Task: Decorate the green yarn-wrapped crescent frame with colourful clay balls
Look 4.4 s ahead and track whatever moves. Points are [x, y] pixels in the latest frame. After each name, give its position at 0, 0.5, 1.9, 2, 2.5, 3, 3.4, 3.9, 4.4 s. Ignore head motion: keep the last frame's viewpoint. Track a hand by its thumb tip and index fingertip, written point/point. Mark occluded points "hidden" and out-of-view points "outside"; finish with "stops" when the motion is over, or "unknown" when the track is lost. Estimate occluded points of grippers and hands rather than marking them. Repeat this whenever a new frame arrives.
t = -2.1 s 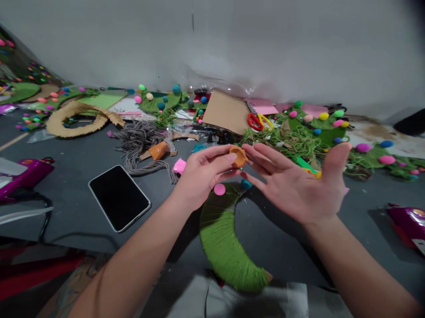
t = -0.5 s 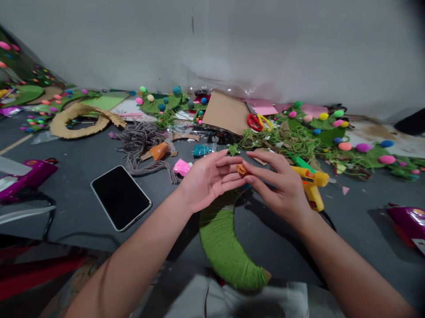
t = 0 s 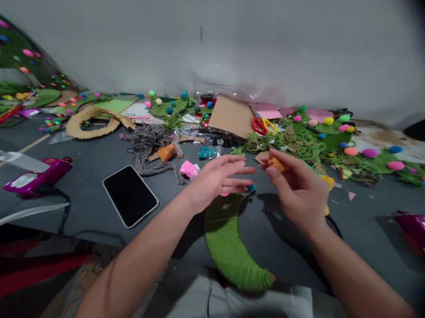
orange clay ball: [276, 164] hidden [250, 189] [251, 189] [250, 190] [263, 177] [275, 166] [267, 188] [270, 192]
bag of orange clay: [167, 152] [169, 149] [216, 177] [216, 176] [217, 176] [216, 176] [205, 165] [174, 151] hidden
left hand: [247, 161]/[246, 161] [177, 154]/[166, 149] [224, 182]/[228, 173] [225, 182]/[228, 171] [224, 184]/[228, 172] [223, 182]/[226, 172] [211, 165]/[211, 159] [180, 146]/[176, 146] [202, 154]/[203, 150]
right hand: [267, 171]/[268, 154] [257, 171]/[259, 175] [225, 190]/[225, 180] [224, 190]/[224, 180] [228, 187]/[233, 187] [228, 190]/[226, 180] [260, 166]/[256, 169] [255, 161]/[254, 173] [258, 160]/[253, 159]

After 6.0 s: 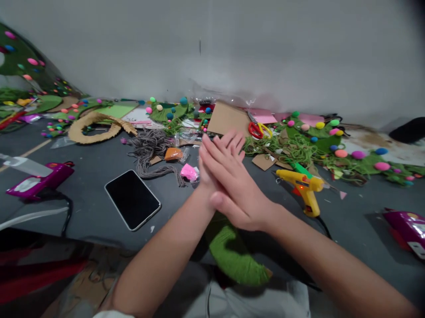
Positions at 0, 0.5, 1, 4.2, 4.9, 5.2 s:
orange clay ball: hidden hidden hidden hidden [202, 170] [180, 227]
yellow hot glue gun: [303, 185] [303, 185] [303, 185] [303, 185] [303, 185] [294, 186]
right hand: [212, 185]/[201, 143] [218, 186]/[194, 130] [221, 174]/[204, 122] [221, 166]/[200, 119] unknown

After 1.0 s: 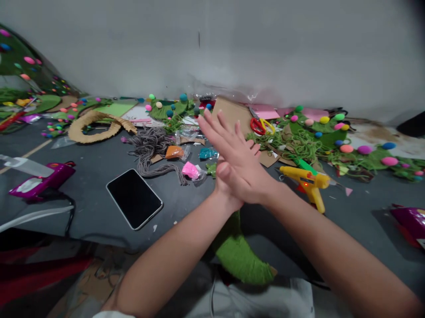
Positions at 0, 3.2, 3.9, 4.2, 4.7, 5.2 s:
orange clay ball: hidden hidden [204, 167] [183, 226] [192, 217] [212, 210]
yellow hot glue gun: [308, 181] [308, 181] [308, 181] [299, 183] [270, 214] [268, 212]
left hand: [225, 143]/[245, 132] [233, 142]/[262, 135] [214, 146]/[225, 141] [206, 219]/[212, 202] [209, 230]/[214, 217] [226, 214]/[230, 204]
right hand: [225, 172]/[205, 118] [225, 163]/[202, 115] unknown

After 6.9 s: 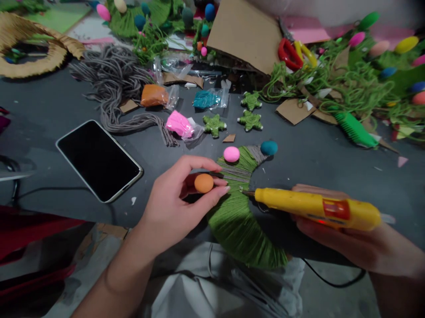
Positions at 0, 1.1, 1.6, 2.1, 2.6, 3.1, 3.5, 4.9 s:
orange clay ball: [204, 183] [205, 183] [205, 183] [204, 181] [244, 191] stops
left hand: [230, 189]/[217, 172] [224, 191]/[219, 173] [224, 191]/[218, 172] [228, 191]/[218, 174] [248, 206]/[252, 184] [242, 199]/[255, 184] [244, 213]/[254, 175] [125, 106]/[131, 87]
right hand: [299, 227]/[290, 217] [296, 219]/[286, 215] [297, 222]/[286, 215] [332, 211]/[325, 207] [339, 187]/[328, 190] [335, 187]/[324, 190] [337, 189]/[324, 191] unknown

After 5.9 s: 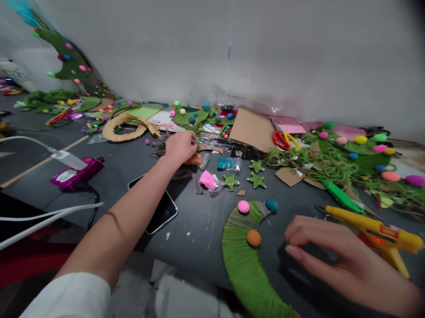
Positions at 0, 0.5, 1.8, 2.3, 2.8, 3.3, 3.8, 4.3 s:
bag of purple clay: hidden [186, 133] [174, 133] [187, 150] hidden hidden hidden hidden
left hand: [195, 147]/[196, 143] [176, 130]/[172, 125] [177, 128]/[170, 126] [193, 144]/[189, 144] [197, 151]/[196, 147] [201, 147]/[197, 128] [194, 138]/[196, 142] [197, 159]/[206, 146]
right hand: [288, 252]/[290, 255] [279, 219]/[283, 228] [278, 222]/[280, 229] stops

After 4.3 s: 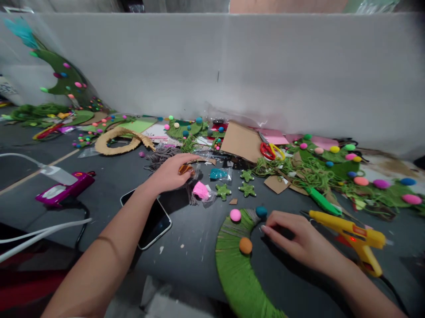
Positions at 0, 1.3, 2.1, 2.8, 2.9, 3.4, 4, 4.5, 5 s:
bag of teal clay: [219, 174] [217, 175] [204, 174] [200, 172] [201, 172] [206, 175] [204, 167] [207, 162] [209, 176]
left hand: [191, 171]/[199, 158] [200, 178]/[209, 170] [212, 184]/[216, 165] [206, 176]/[207, 171] [206, 175]/[208, 171] [199, 182]/[210, 156] [208, 171]/[208, 163] [207, 170]/[206, 158] [203, 180]/[208, 172]
right hand: [265, 229]/[270, 238] [226, 173]/[229, 166] [219, 173]/[214, 175] [205, 177]/[208, 172] [205, 176]/[206, 170] [202, 181]/[205, 178] [212, 169]/[216, 173] [223, 157]/[226, 160] [224, 167]/[225, 169]

